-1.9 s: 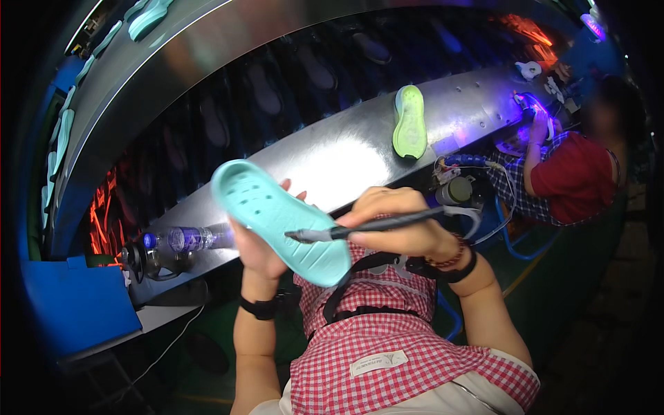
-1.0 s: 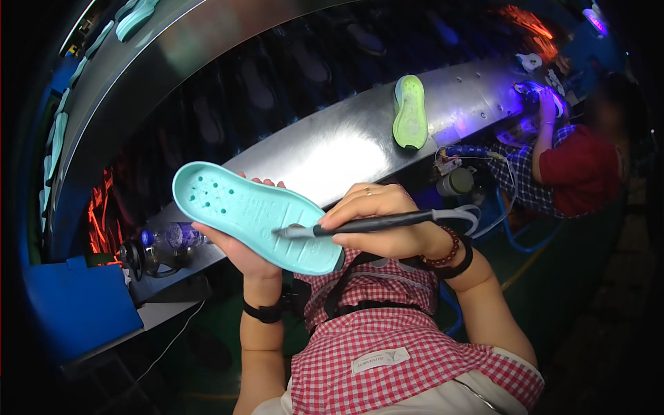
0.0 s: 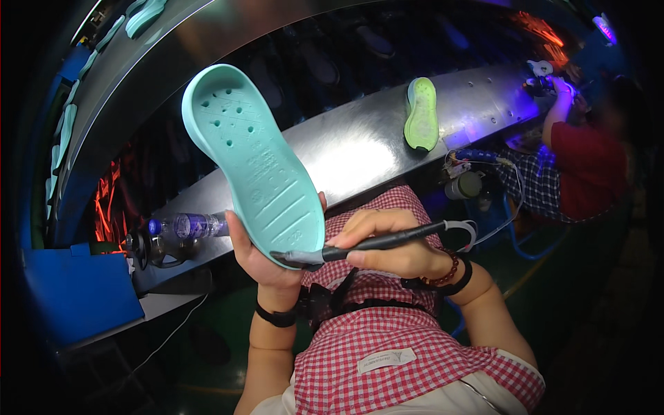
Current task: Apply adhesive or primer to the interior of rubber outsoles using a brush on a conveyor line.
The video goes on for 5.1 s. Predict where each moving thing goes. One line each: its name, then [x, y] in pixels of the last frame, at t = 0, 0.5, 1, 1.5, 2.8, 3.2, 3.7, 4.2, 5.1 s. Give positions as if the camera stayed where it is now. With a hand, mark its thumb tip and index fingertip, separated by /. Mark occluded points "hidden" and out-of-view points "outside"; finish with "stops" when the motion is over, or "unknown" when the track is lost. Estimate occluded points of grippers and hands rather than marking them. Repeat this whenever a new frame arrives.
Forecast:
black-handled glue brush with feed tube: [361, 245] [362, 239] [368, 242] [394, 240] [361, 191] [394, 185] [395, 168] [385, 164] [415, 151]
turquoise rubber outsole: [256, 168] [263, 151] [333, 173] [340, 216] [312, 193] [103, 109] [93, 93] stops
turquoise rubber outsole: hidden hidden hidden hidden hidden [134, 23] [134, 23] [140, 16] [155, 40]
left hand: [223, 217]/[263, 170] [212, 211]/[262, 165] [270, 191]/[307, 180] [297, 216]/[320, 215] [273, 208]/[300, 199] [68, 164]/[88, 120] [115, 39]/[112, 27] [130, 44]/[143, 15] [108, 76]/[112, 65]
right hand: [350, 259]/[339, 245] [351, 260]/[334, 248] [363, 263]/[346, 255] [394, 251]/[372, 250] [353, 184]/[347, 171] [409, 183]/[394, 175] [405, 164]/[392, 160] [396, 162]/[385, 157] [414, 157]/[411, 146]

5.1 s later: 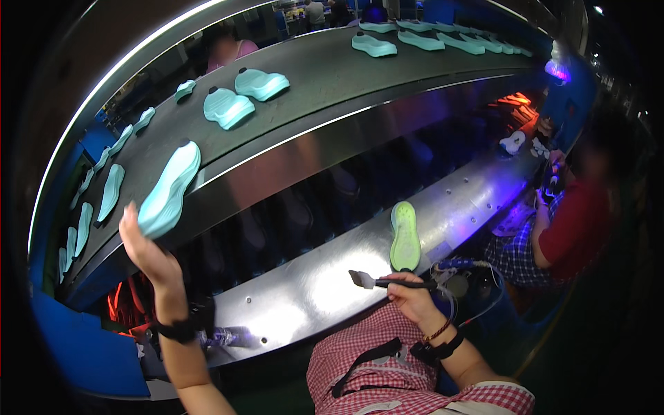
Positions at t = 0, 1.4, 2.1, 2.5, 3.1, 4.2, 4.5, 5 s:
black-handled glue brush with feed tube: [392, 282] [363, 335] [352, 327] [358, 346] [350, 321] [375, 341] [368, 337] [352, 316]
turquoise rubber outsole: [169, 190] [302, 322] [283, 319] [264, 319] [269, 283] [329, 330] [311, 328] [305, 329]
left hand: [132, 211]/[134, 198] [264, 316]/[303, 298] [243, 328]/[271, 295] [220, 335]/[246, 291] [246, 324]/[279, 290] [286, 339]/[315, 324] [250, 341]/[285, 329] [261, 319]/[296, 297]
right hand: [392, 288]/[388, 278] [351, 350]/[339, 341] [342, 337]/[334, 327] [350, 360]/[339, 352] [350, 328]/[341, 318] [377, 351]/[365, 350] [371, 348]/[358, 343] [340, 328]/[334, 316]

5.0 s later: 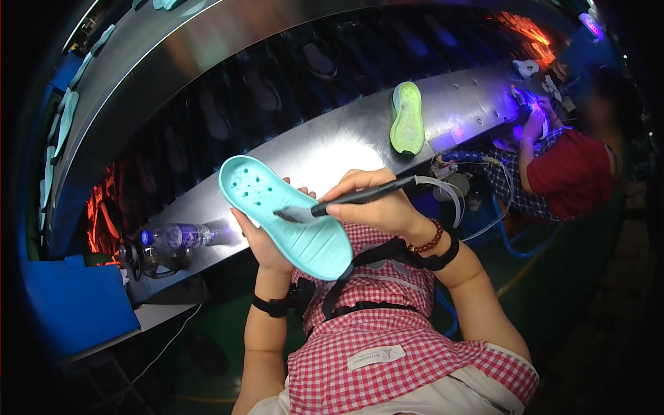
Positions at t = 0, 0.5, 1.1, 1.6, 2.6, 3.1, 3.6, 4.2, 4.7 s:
black-handled glue brush with feed tube: [348, 199] [342, 218] [363, 217] [342, 225] [354, 244] [379, 243] [385, 208] [379, 135] [383, 174]
turquoise rubber outsole: [285, 218] [268, 219] [239, 211] [261, 163] [313, 171] [323, 215] [304, 206] [313, 192] [91, 109]
left hand: [232, 208]/[276, 176] [209, 227]/[263, 176] [175, 237]/[224, 167] [222, 229]/[260, 176] [251, 202]/[283, 182] [287, 220]/[308, 211] [270, 216]/[290, 200] [280, 206]/[305, 193] [67, 157]/[90, 116]
right hand: [331, 214]/[324, 199] [325, 232]/[316, 217] [355, 234]/[344, 220] [342, 233]/[329, 220] [346, 258]/[334, 252] [380, 259]/[362, 257] [379, 225]/[361, 216] [370, 141]/[364, 131] [395, 171]/[379, 164]

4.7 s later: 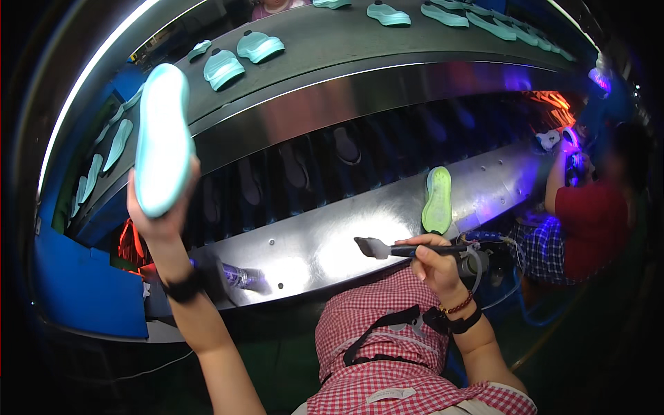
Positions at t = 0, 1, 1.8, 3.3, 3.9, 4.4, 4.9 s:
black-handled glue brush with feed tube: [410, 250] [418, 252] [373, 237] [392, 277] [396, 301] [404, 302] [402, 280]
turquoise rubber outsole: [223, 68] [208, 123] [353, 277] [310, 258] [345, 238] [372, 278] [344, 273]
left hand: [135, 172]/[164, 147] [164, 153]/[167, 139] [310, 261]/[350, 249] [248, 261]/[293, 226] [298, 268]/[333, 251] [339, 276]/[361, 275] [274, 278]/[311, 277]
right hand: [420, 249]/[407, 241] [415, 256]/[410, 245] [364, 238]/[360, 232] [384, 299]/[376, 286] [385, 309]/[375, 297] [407, 313]/[395, 310] [403, 294]/[394, 284]

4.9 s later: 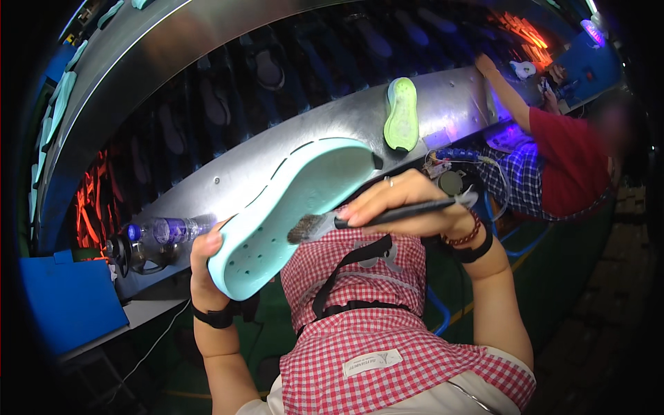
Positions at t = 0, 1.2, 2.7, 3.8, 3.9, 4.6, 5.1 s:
black-handled glue brush with feed tube: [371, 217] [345, 248] [347, 242] [383, 238] [380, 229] [335, 223] [330, 183]
turquoise rubber outsole: [290, 213] [236, 227] [240, 144] [302, 218] [301, 218] [299, 189] [289, 197]
left hand: [205, 233]/[254, 220] [166, 243]/[209, 185] [193, 220]/[239, 166] [259, 229]/[284, 213] [257, 230]/[282, 213] [257, 212]/[285, 198] [258, 215]/[286, 199]
right hand: [373, 235]/[361, 223] [332, 280]/[319, 268] [328, 267]/[317, 254] [381, 244]/[356, 241] [381, 240]/[355, 236] [326, 232]/[316, 220] [321, 182]/[315, 167]

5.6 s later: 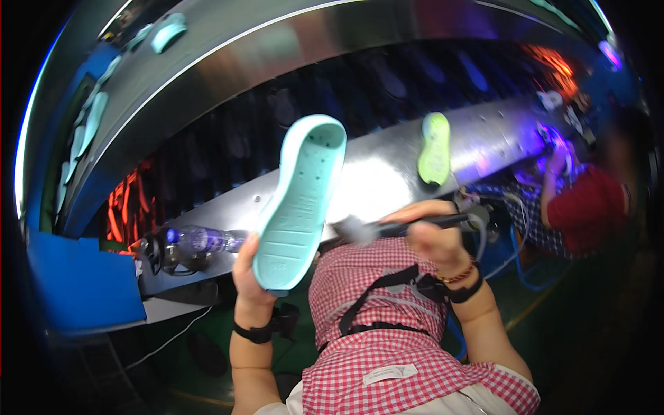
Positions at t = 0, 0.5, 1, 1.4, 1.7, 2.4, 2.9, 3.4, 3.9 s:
black-handled glue brush with feed tube: [399, 226] [403, 203] [416, 203] [415, 197] [400, 196] [342, 233] [364, 244] [378, 244] [388, 258]
turquoise rubber outsole: [300, 202] [114, 79] [112, 92] stops
turquoise rubber outsole: [169, 32] [169, 32] [161, 33] [149, 103] [230, 226] [332, 226] [332, 240] [290, 228] [274, 227]
left hand: [245, 231]/[277, 213] [79, 115]/[103, 104] [168, 58]/[154, 45] [102, 139]/[107, 126] [197, 233]/[241, 201] [288, 220]/[323, 201] [281, 227]/[317, 201] [232, 240]/[273, 191] [213, 247]/[264, 192]
right hand: [413, 231]/[396, 220] [419, 202]/[407, 195] [417, 209]/[414, 196] [418, 199]/[412, 189] [402, 198]/[396, 188] [337, 238]/[329, 226] [349, 259]/[340, 243] [367, 258]/[357, 245] [380, 274]/[368, 262]

